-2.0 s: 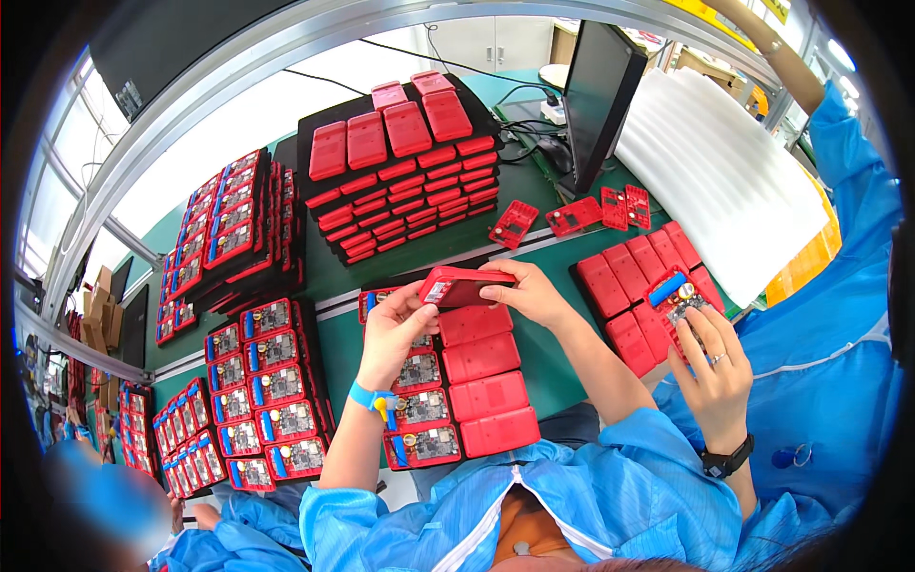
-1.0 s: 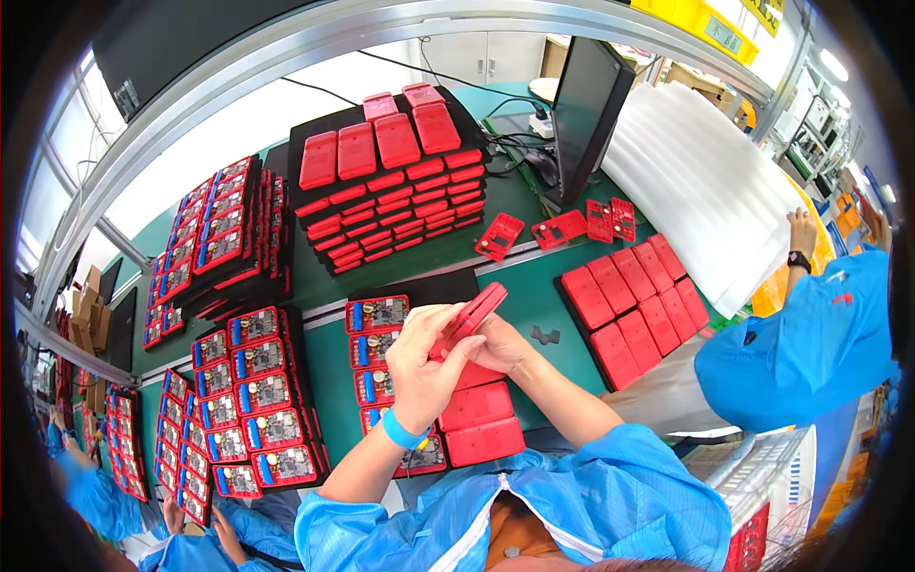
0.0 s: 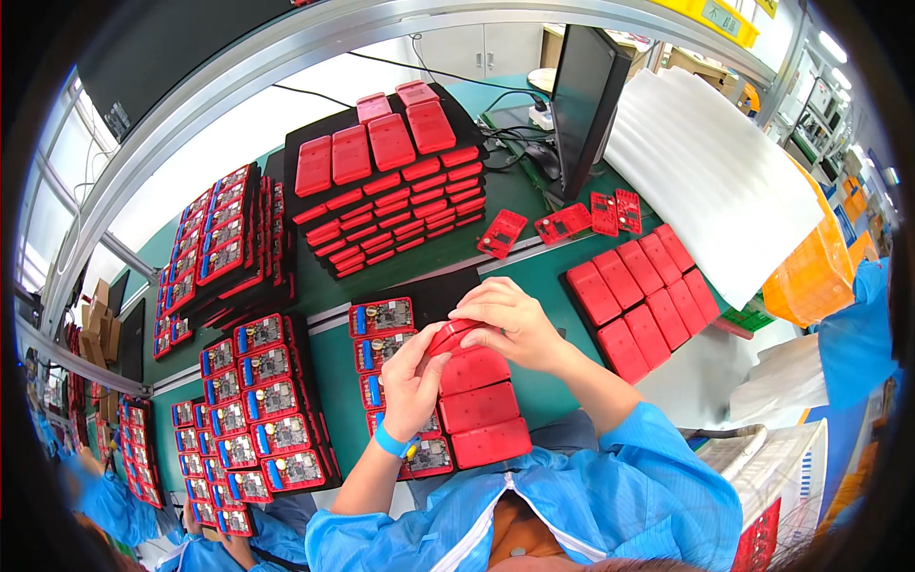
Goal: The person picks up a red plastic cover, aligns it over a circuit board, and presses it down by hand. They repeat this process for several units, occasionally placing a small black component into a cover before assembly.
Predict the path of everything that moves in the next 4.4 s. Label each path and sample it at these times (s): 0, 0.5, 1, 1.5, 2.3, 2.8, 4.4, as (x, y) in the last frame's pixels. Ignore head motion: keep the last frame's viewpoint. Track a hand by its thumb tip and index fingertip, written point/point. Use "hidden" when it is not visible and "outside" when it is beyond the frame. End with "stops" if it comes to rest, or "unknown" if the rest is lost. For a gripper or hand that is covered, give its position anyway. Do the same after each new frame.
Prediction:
red plastic cover: (452, 340) (451, 354) (454, 343) (456, 347) (457, 345) (456, 346) (457, 304)
left hand: (448, 354)/(441, 323) (448, 364)/(442, 338) (427, 355)/(421, 329) (439, 373)/(428, 330) (433, 357)/(431, 332) (436, 363)/(429, 326) (446, 326)/(438, 282)
right hand: (464, 348)/(455, 313) (457, 368)/(455, 333) (461, 361)/(458, 309) (469, 364)/(464, 323) (465, 351)/(465, 328) (466, 358)/(462, 322) (463, 333)/(462, 285)

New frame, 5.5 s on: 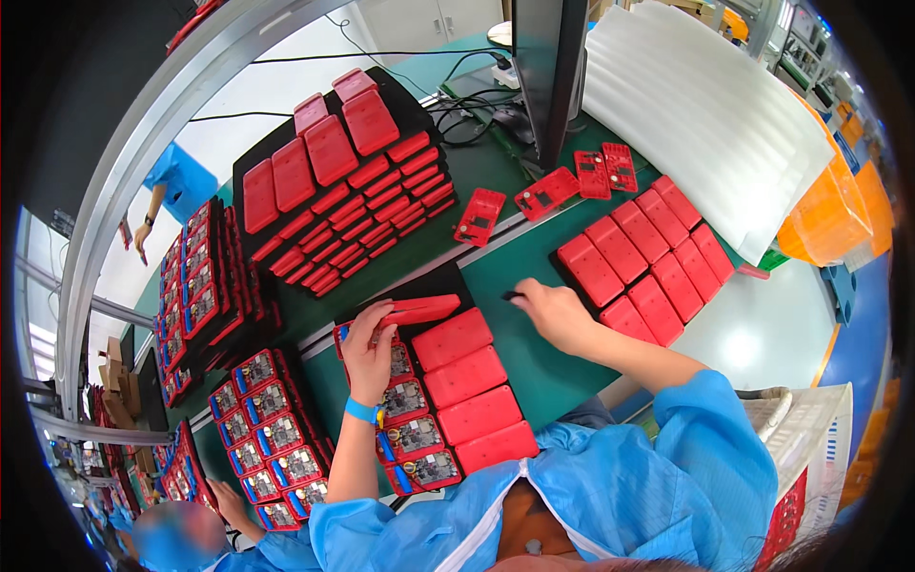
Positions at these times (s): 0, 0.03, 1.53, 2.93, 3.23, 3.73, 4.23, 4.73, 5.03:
red plastic cover: (419, 312) (420, 312) (435, 295) (433, 287) (513, 282) (521, 281) stops
red case with circuit board: (419, 302) (420, 302) hidden (445, 303) (437, 302) stops
small flat black plastic piece: (512, 296) (501, 297) (477, 273) (517, 309) (517, 309) hidden hidden hidden hidden
left hand: (390, 325)/(391, 306) (390, 325)/(390, 306) (404, 308)/(396, 288) (428, 325)/(414, 284) (422, 329)/(412, 291) (396, 452)/(387, 426) (390, 489)/(388, 479) stops
right hand: (517, 311)/(522, 302) (506, 308)/(508, 299) (480, 280)/(483, 276) (438, 285)/(439, 268) (507, 269)/(512, 258) (455, 297)/(445, 279) (443, 306)/(436, 300) (455, 307)/(441, 300) (445, 307)/(438, 299)

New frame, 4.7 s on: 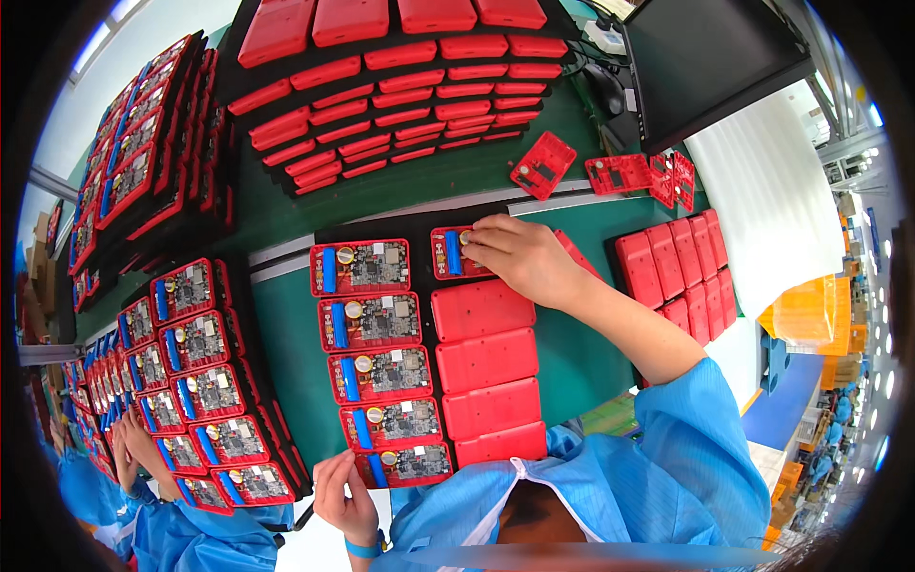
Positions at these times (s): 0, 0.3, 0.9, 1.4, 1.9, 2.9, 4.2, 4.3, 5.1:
right hand: (486, 262)/(473, 249) (475, 259)/(471, 247) (488, 264)/(473, 251) (489, 257)/(476, 247) (490, 258)/(476, 247) (499, 260)/(476, 245) (467, 261)/(442, 250) (467, 260)/(442, 249) (468, 253)/(444, 243)

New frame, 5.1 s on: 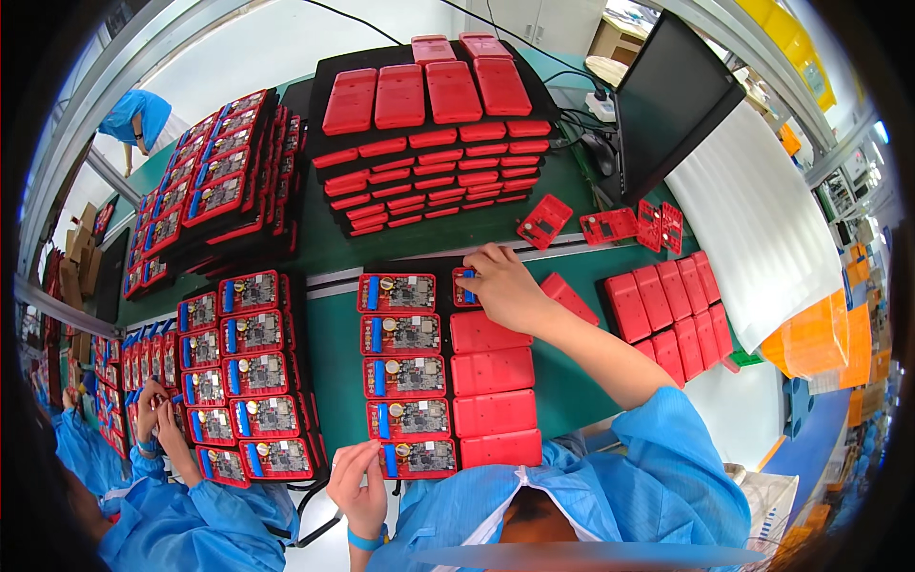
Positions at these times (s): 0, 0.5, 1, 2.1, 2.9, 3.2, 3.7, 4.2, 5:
red plastic cover: (568, 299) (568, 299) (564, 303) (505, 271) (548, 243) (549, 241) (535, 246) (517, 245) (533, 246)
left hand: (374, 455)/(375, 446) (373, 453)/(376, 444) (383, 440)/(388, 430) (381, 295)/(389, 278) (458, 299)/(462, 279) (457, 301)/(461, 281) (455, 295)/(460, 278) (438, 281)/(462, 270) (424, 278)/(457, 261)
right hand: (483, 290)/(464, 282) (506, 267)/(492, 251) (559, 331)/(580, 284) (510, 297)/(492, 260) (544, 279)/(540, 236) (544, 278)/(539, 236) (531, 282)/(525, 241) (514, 280)/(508, 239) (529, 280)/(524, 239)

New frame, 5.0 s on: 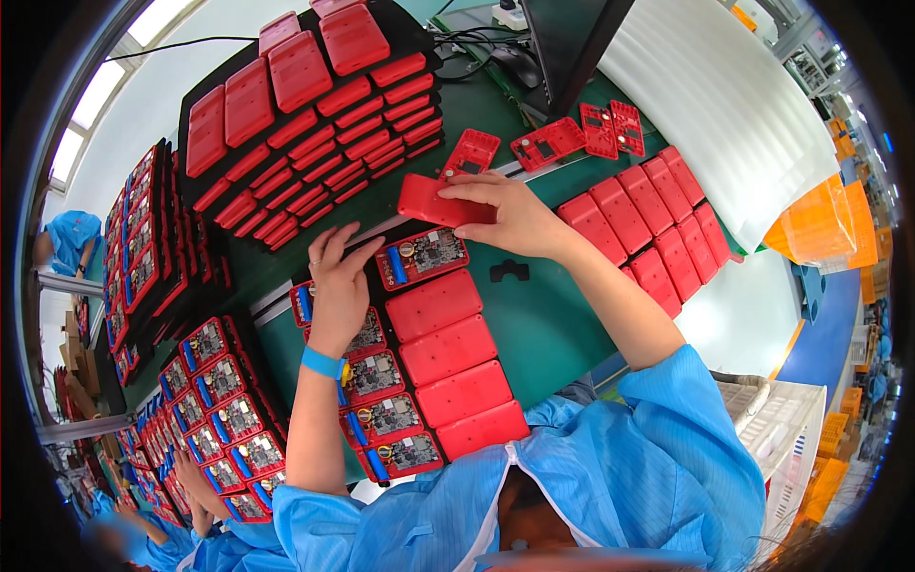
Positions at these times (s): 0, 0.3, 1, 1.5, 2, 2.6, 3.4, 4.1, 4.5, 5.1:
red plastic cover: (445, 203) (437, 205) (427, 225) (415, 258) (418, 257) (417, 257) (424, 254) (423, 251) (427, 258) (425, 260)
left hand: (353, 270)/(381, 241) (339, 274)/(360, 245) (341, 272)/(362, 245) (357, 269)/(377, 243) (387, 271)/(383, 242) (386, 269)/(384, 241) (389, 270)/(384, 244) (384, 266)/(376, 244) (391, 277)/(387, 255) (391, 274)/(383, 253)
right hand: (461, 238)/(443, 193) (455, 240)/(435, 195) (448, 253)/(423, 215) (443, 280)/(411, 258) (445, 275)/(416, 259) (443, 273)/(414, 258) (447, 267)/(435, 225) (444, 244)/(455, 231) (459, 257)/(464, 230) (457, 248)/(457, 229)

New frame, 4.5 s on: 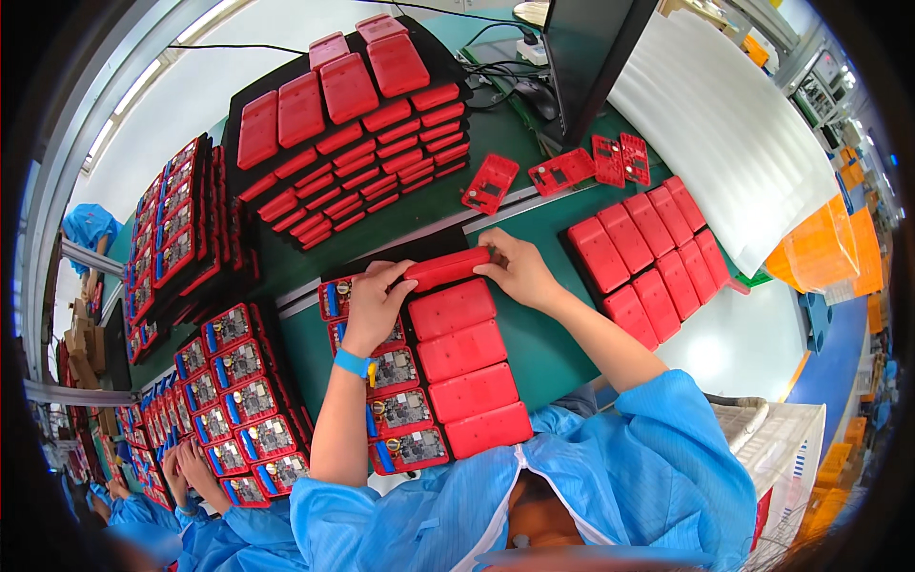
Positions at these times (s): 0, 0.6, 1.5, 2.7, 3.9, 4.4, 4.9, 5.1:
red plastic cover: (448, 269) (445, 270) (426, 273) (433, 274) (447, 270) stops
red case with circuit board: hidden (443, 258) (422, 265) (432, 266) (449, 263) stops
left hand: (414, 283)/(412, 264) (413, 281)/(408, 261) (411, 283)/(409, 262) (429, 289)/(417, 255) (445, 275)/(443, 258) stops
right hand: (477, 269)/(483, 246) (475, 262)/(476, 244) (448, 280)/(439, 260) (454, 278)/(451, 257) (564, 365)/(561, 353) (477, 273)/(471, 263) (481, 276)/(469, 249) (480, 278)/(472, 260)

